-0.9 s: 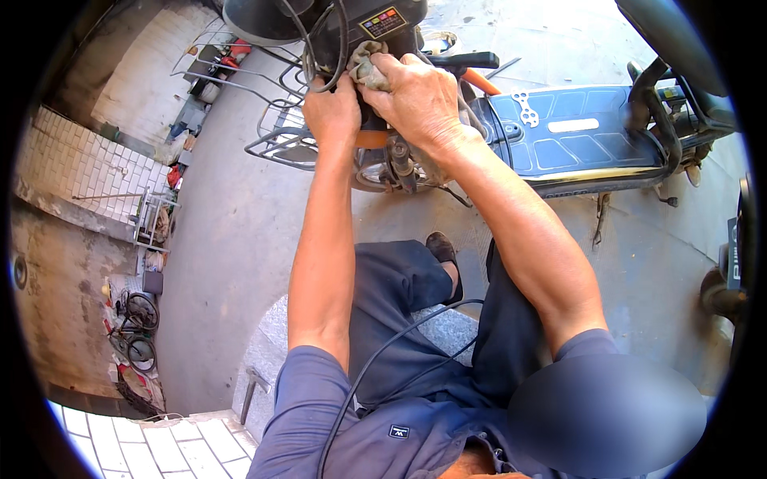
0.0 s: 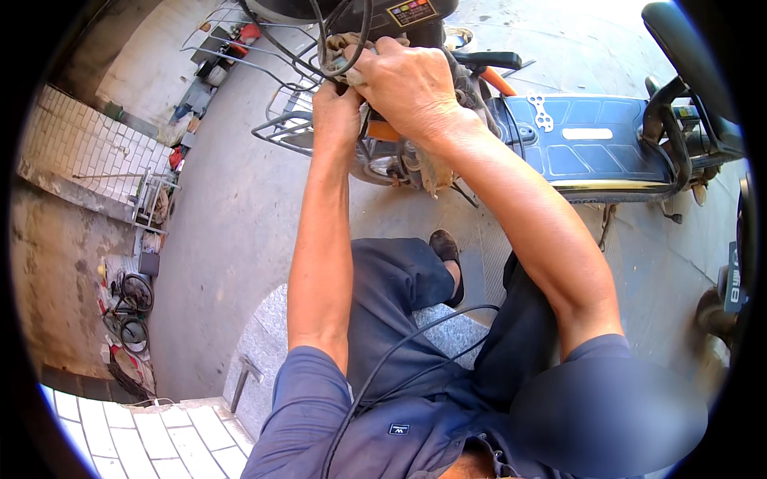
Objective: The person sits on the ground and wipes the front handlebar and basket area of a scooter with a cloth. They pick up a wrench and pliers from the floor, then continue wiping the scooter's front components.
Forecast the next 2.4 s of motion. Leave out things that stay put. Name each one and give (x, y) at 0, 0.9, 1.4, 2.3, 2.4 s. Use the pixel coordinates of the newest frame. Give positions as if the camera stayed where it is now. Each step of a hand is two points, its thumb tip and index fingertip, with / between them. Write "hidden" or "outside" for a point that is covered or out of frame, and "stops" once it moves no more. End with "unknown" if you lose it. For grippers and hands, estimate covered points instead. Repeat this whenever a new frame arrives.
dirty beige cloth: (344, 57) (433, 52) (421, 64) (511, 168) (508, 165)
right hand: (370, 84)/(365, 66) (447, 64)/(445, 37) (417, 81)/(413, 48) (483, 90)/(480, 75) (479, 86)/(476, 67)

